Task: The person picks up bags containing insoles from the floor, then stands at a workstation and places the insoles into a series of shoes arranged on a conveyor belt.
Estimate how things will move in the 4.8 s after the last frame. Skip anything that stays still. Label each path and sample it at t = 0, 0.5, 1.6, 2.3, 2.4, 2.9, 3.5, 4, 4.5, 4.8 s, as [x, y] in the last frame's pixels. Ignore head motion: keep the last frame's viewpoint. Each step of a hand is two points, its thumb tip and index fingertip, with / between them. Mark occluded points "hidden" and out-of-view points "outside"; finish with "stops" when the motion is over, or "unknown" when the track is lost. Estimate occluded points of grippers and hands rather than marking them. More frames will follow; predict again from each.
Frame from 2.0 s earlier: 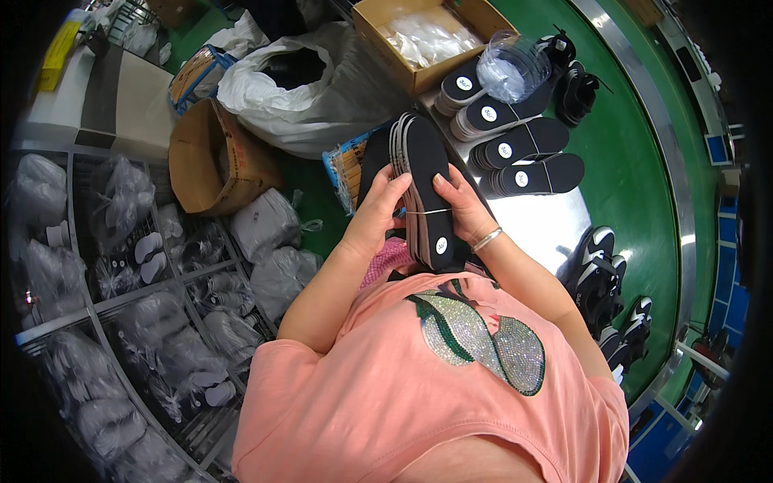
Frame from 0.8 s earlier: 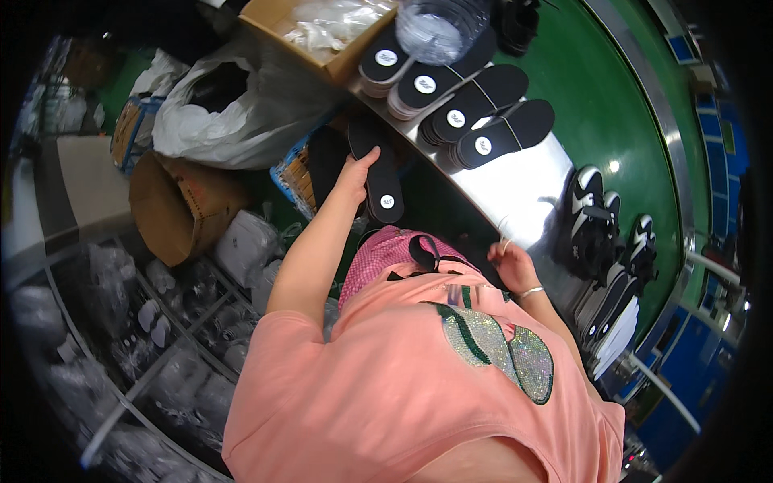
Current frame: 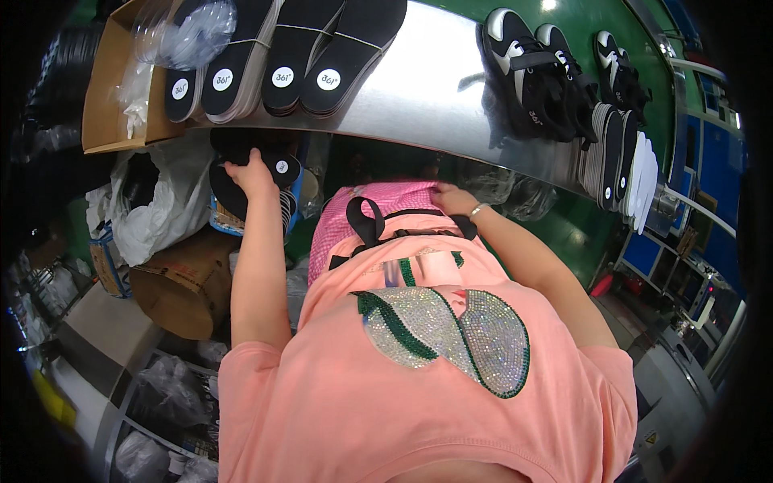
black insole: hidden [243, 197] [230, 196] [588, 117] [569, 119] [526, 78] [517, 99] [518, 101] [520, 103] [499, 80]
black and grey sneaker: [522, 75] [522, 75] [522, 75] [522, 55] [516, 47] [513, 57] [508, 71] [506, 72] [512, 74] [518, 73]
left hand: [253, 148]/[232, 159] [249, 203]/[223, 206] [260, 213]/[212, 222] [536, 97]/[536, 65] [536, 86]/[537, 64] [530, 55]/[524, 54] [534, 58]/[526, 59] [533, 57]/[526, 57] [534, 57]/[529, 57] [532, 53]/[532, 53]
right hand: [436, 208]/[434, 203] [440, 194]/[439, 190] [498, 184]/[487, 176] [586, 161]/[587, 156] [575, 157]/[574, 155] [517, 107]/[525, 105] [520, 111]/[520, 108] [516, 110]/[515, 110] [520, 131]/[518, 125] [532, 72]/[526, 84]

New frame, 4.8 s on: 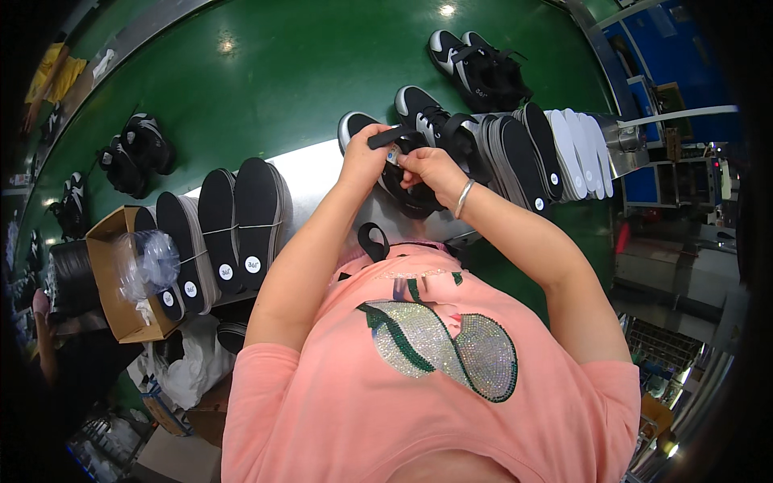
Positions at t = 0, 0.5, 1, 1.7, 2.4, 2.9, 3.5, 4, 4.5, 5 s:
black insole: hidden hidden [233, 363] [250, 340] [197, 223] [504, 179] [456, 178] stops
black and grey sneaker: [389, 164] [366, 158] stops
black and grey sneaker: [441, 130] [441, 130] [441, 130] [441, 130] [441, 130] [437, 137] [428, 160] stops
left hand: [391, 136]/[393, 134] [409, 190]/[391, 158] [120, 295]/[112, 292] [257, 301]/[238, 320] [266, 271]/[249, 258] [467, 176]/[452, 124] [449, 143]/[438, 135] [444, 140]/[435, 138] stops
right hand: [399, 156]/[401, 168] [430, 191]/[426, 196] [464, 184]/[464, 169] [469, 181]/[463, 179] [454, 197]/[448, 181] [508, 188]/[515, 185] [452, 184]/[457, 182] [473, 203]/[478, 201] [447, 191]/[446, 191] [459, 214]/[460, 206]

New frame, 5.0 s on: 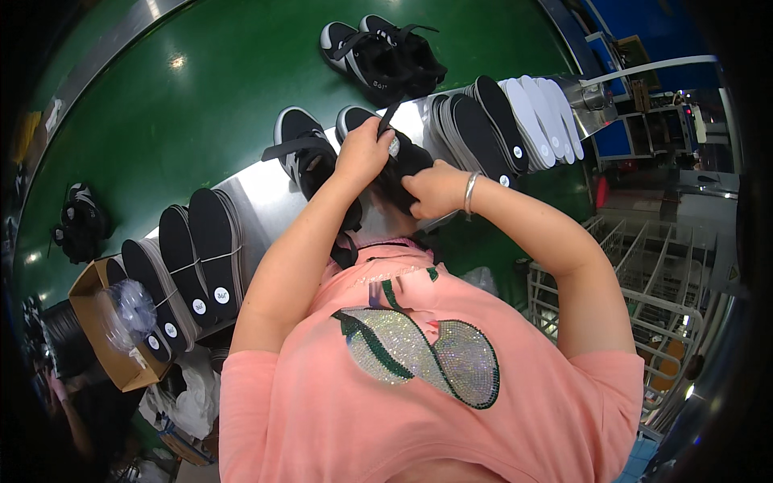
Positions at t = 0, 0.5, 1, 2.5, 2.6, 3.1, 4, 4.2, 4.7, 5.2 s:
black insole: [408, 171] [406, 177] [410, 183] hidden hidden hidden [352, 190] [300, 153] hidden hidden
black and grey sneaker: [310, 158] [310, 158] [310, 158] [310, 158] [310, 158] [310, 158] [283, 160] [228, 136] [147, 145] [147, 145]
black and grey sneaker: [385, 158] [386, 160] [391, 162] [386, 157] [386, 157] [386, 157] [344, 166] [293, 134] [180, 121] [180, 121]
black and grey sneaker: [360, 64] [360, 64] [360, 64] [360, 64] [360, 64] [360, 64] [360, 64] [360, 64] [310, 85] [316, 165]
black and grey sneaker: [403, 53] [403, 53] [403, 53] [403, 53] [403, 53] [403, 53] [403, 53] [403, 53] [357, 64] [364, 132]
stack of clear plastic shoe forms: [128, 312] [128, 312] [128, 312] [114, 315] [96, 317] [95, 323] [125, 324] stops
left hand: [392, 132]/[382, 131] [390, 131]/[382, 131] [393, 134]/[389, 135] [115, 320]/[116, 320] [94, 352]/[100, 344] [92, 353]/[99, 347] [339, 185]/[309, 152] [265, 148]/[244, 128] [299, 129]/[287, 115] [322, 136]/[323, 134]
right hand: [421, 205]/[421, 196] [421, 211]/[423, 199] [409, 154]/[406, 162] [425, 208]/[426, 192] [425, 207]/[425, 191] [425, 211]/[415, 187] [402, 165]/[396, 147] [387, 120]/[383, 93] [350, 123]/[359, 110] [366, 213]/[373, 197]

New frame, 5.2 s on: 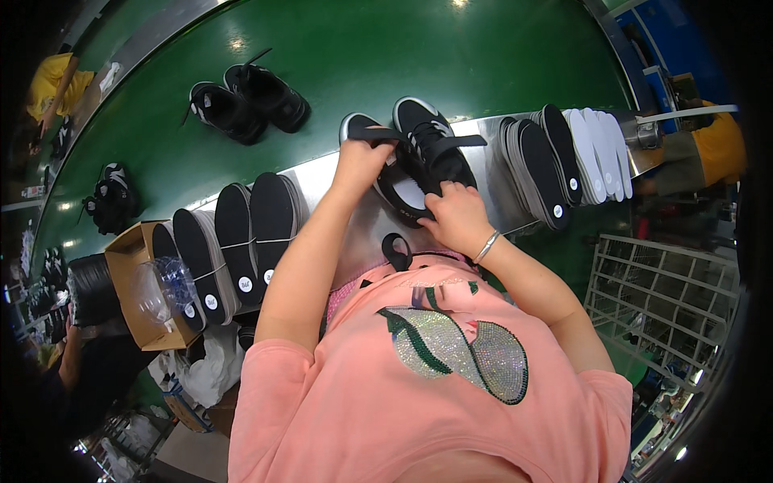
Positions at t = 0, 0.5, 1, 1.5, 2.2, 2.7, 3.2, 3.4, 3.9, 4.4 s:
black insole: hidden hidden hidden [230, 378] [276, 336] [246, 375] [325, 194] [438, 161] [424, 187] [429, 191]
clear plastic shoe form: hidden [390, 159] [417, 144] [176, 281] stops
left hand: [395, 142]/[396, 140] [391, 140]/[397, 140] [389, 149]/[394, 143] [238, 230]/[232, 221] [278, 329]/[266, 353] [242, 366]/[243, 396] [341, 255]/[318, 226] [442, 247]/[429, 209] [410, 163]/[400, 154] [393, 148]/[387, 154]
right hand: [426, 222]/[434, 208] [394, 185]/[398, 194] [423, 163]/[421, 178] [402, 219]/[395, 204] [405, 223]/[402, 219] [405, 228]/[401, 223] [380, 277]/[382, 231] [426, 230]/[447, 189] [447, 219]/[447, 213] [448, 217]/[458, 210]

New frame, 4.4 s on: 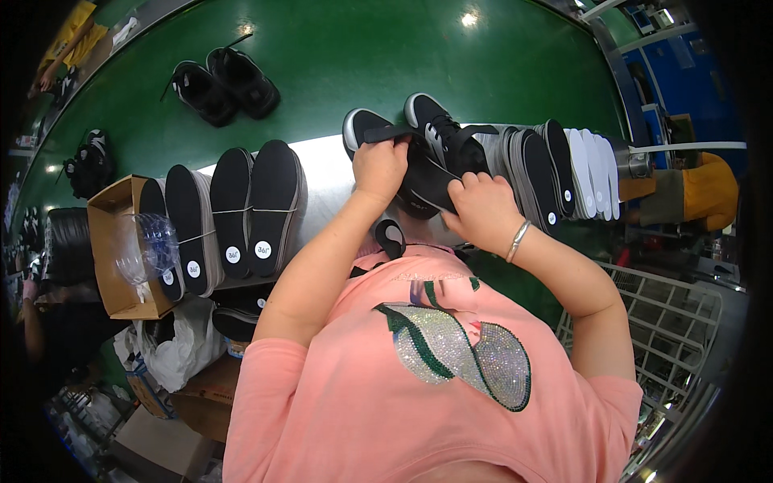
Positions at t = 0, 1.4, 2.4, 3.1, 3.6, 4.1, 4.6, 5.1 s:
black insole: [431, 185] [418, 175] hidden hidden hidden hidden hidden hidden
black insole: hidden hidden hidden hidden [170, 205] [530, 207] [461, 190] hidden
black and grey sneaker: [389, 162] [389, 163] [396, 163] [357, 160] [377, 160] stops
black and grey sneaker: [447, 139] [447, 139] [447, 139] [447, 139] [447, 139] [460, 153] [441, 166] [445, 165]
left hand: [407, 135]/[398, 141] [403, 142]/[401, 133] [256, 290]/[239, 302] [232, 211]/[210, 221] [229, 245]/[214, 240] [484, 172]/[483, 127] [455, 147]/[452, 131] [453, 147]/[449, 131]
right hand: [452, 208]/[463, 202] [436, 210]/[436, 205] [428, 214]/[429, 202] [409, 215]/[403, 211] [411, 210]/[414, 196] [519, 194]/[523, 191] [456, 194]/[458, 192] [479, 236]/[483, 221]

